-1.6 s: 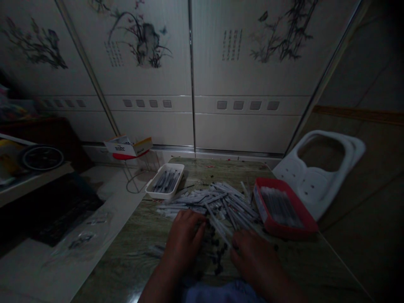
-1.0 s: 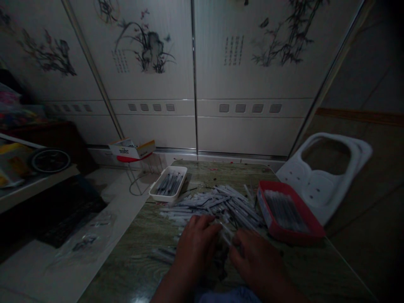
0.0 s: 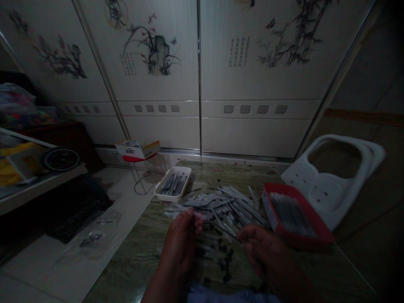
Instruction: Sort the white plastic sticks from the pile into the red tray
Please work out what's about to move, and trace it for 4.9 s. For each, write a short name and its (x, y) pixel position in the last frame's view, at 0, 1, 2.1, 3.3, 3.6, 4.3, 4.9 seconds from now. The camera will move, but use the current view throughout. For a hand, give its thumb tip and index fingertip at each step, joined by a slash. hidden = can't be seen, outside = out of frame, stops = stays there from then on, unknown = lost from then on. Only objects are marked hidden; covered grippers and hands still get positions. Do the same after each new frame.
translucent white pen barrel: (193, 214) (220, 228) (204, 219) (215, 223) (215, 224) stops
small black pen tip: hidden hidden (229, 254) (233, 231) (233, 231) (233, 231) (236, 232)
left hand: (193, 212)/(194, 214) (217, 226)/(216, 225) (205, 218)/(202, 218) (214, 222)/(210, 221) (215, 222)/(212, 222) (217, 222)/(213, 223) (221, 225)/(216, 225)
right hand: (244, 240)/(238, 241) (239, 236)/(233, 230) (237, 263)/(230, 260) (235, 233)/(234, 233) (235, 234)/(233, 235) (235, 234)/(234, 234) (240, 228)/(239, 248)

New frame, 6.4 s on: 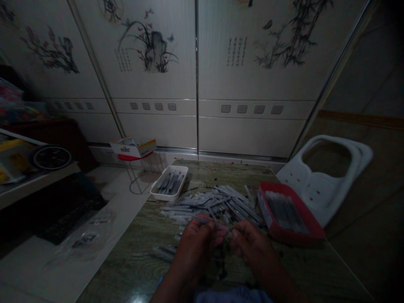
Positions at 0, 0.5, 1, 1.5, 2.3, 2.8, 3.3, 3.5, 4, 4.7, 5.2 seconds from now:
translucent white pen barrel: (213, 225) (213, 224) (215, 225) (216, 226) (234, 219) (233, 218) (221, 224) (221, 224) (221, 225) (215, 228) (217, 232)
clear pen cap: hidden hidden hidden hidden hidden hidden (194, 222) (194, 222) (196, 224) (200, 219) (205, 222)
left hand: (216, 224)/(211, 223) (213, 221)/(211, 222) (214, 221)/(212, 223) (217, 225)/(219, 225) (167, 220)/(168, 216) (179, 228)/(188, 219) (192, 225)/(195, 221) (196, 227)/(198, 224) (198, 228)/(200, 227) (197, 217)/(199, 213) (203, 219)/(205, 215)
right hand: (234, 228)/(233, 239) (234, 230)/(234, 245) (235, 227)/(233, 247) (236, 226)/(233, 244) (251, 221)/(246, 227) (251, 220)/(246, 230) (244, 223)/(245, 237) stops

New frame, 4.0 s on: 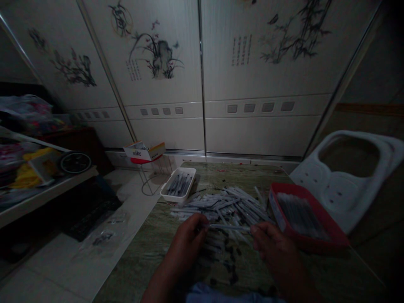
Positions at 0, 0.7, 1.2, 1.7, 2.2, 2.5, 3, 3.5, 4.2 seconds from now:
translucent white pen barrel: (230, 227) (224, 230) (226, 235) (228, 234) (230, 234) (229, 230) (280, 204) (283, 207) hidden
clear pen cap: (205, 226) (208, 220) (214, 224) (216, 222) (219, 221) (218, 219) (272, 192) hidden hidden
left hand: (207, 230)/(209, 229) (205, 218)/(208, 215) (212, 221)/(214, 217) (216, 220)/(216, 215) (218, 222)/(219, 214) (217, 220)/(215, 210) (214, 216)/(208, 209) (210, 216)/(207, 210) (191, 210)/(188, 204)

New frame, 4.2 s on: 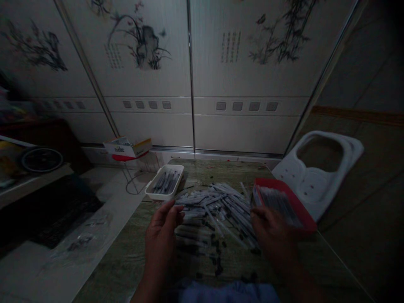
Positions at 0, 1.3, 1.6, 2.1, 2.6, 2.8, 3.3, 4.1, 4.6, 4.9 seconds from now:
translucent white pen barrel: (237, 238) (231, 230) (204, 224) (202, 223) (200, 221) (200, 220) (189, 215) (185, 213) stops
thin pen refill: hidden hidden hidden hidden hidden hidden (241, 220) (223, 228) stops
left hand: (176, 208)/(174, 203) (181, 209)/(181, 205) (206, 220)/(208, 218) (202, 216)/(204, 226) (200, 214)/(200, 224) (199, 214)/(200, 223) (189, 211)/(190, 215) (183, 211)/(185, 211) stops
right hand: (255, 215)/(252, 213) (244, 241)/(245, 246) (233, 234)/(234, 239) (250, 226)/(248, 229) (248, 234)/(250, 238) (249, 233)/(250, 239) (250, 225)/(252, 236) (242, 235)/(245, 246) stops

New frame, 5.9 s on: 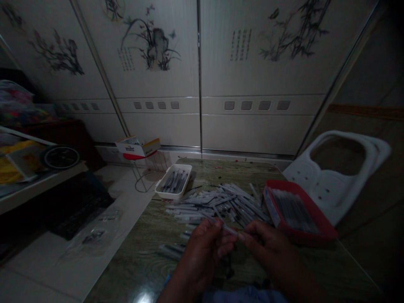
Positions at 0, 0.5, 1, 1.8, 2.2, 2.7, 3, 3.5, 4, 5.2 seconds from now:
translucent white pen barrel: (225, 228) (213, 219) (214, 219) (220, 224) (221, 224) (220, 223) (220, 223) (219, 223) (221, 223) (221, 226)
small black pen tip: hidden (250, 239) (238, 236) (236, 232) (236, 231) (236, 230) (236, 229) (236, 229) hidden hidden
left hand: (222, 223)/(221, 226) (211, 217)/(210, 219) (213, 218)/(212, 221) (220, 220)/(218, 223) (221, 219)/(219, 223) (220, 218)/(218, 222) (220, 219)/(219, 223) (219, 219)/(218, 221) (220, 221)/(219, 222) (221, 222)/(222, 223)
right hand: (242, 233)/(246, 245) (251, 239)/(252, 244) (241, 238)/(240, 242) (238, 236)/(237, 238) (237, 237)/(236, 238) (237, 234)/(238, 237) (238, 232)/(238, 239) (238, 231)/(238, 236) (240, 230)/(239, 239) (243, 228)/(243, 248)

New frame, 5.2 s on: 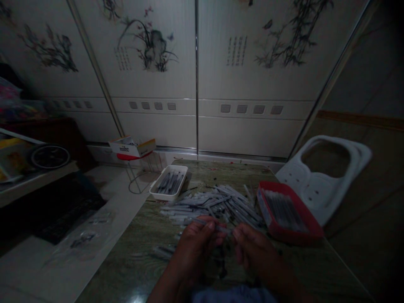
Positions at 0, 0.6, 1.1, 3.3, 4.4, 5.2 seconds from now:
translucent white pen barrel: (215, 226) (215, 225) (217, 221) (245, 219) stops
left hand: (215, 223)/(216, 224) (214, 221)/(217, 223) (216, 223)/(218, 219) (164, 220)/(165, 210) (185, 220)/(188, 211) (188, 224)/(191, 223)
right hand: (236, 228)/(236, 248) (237, 227)/(237, 248) (238, 223)/(236, 236) (265, 216)/(262, 223) stops

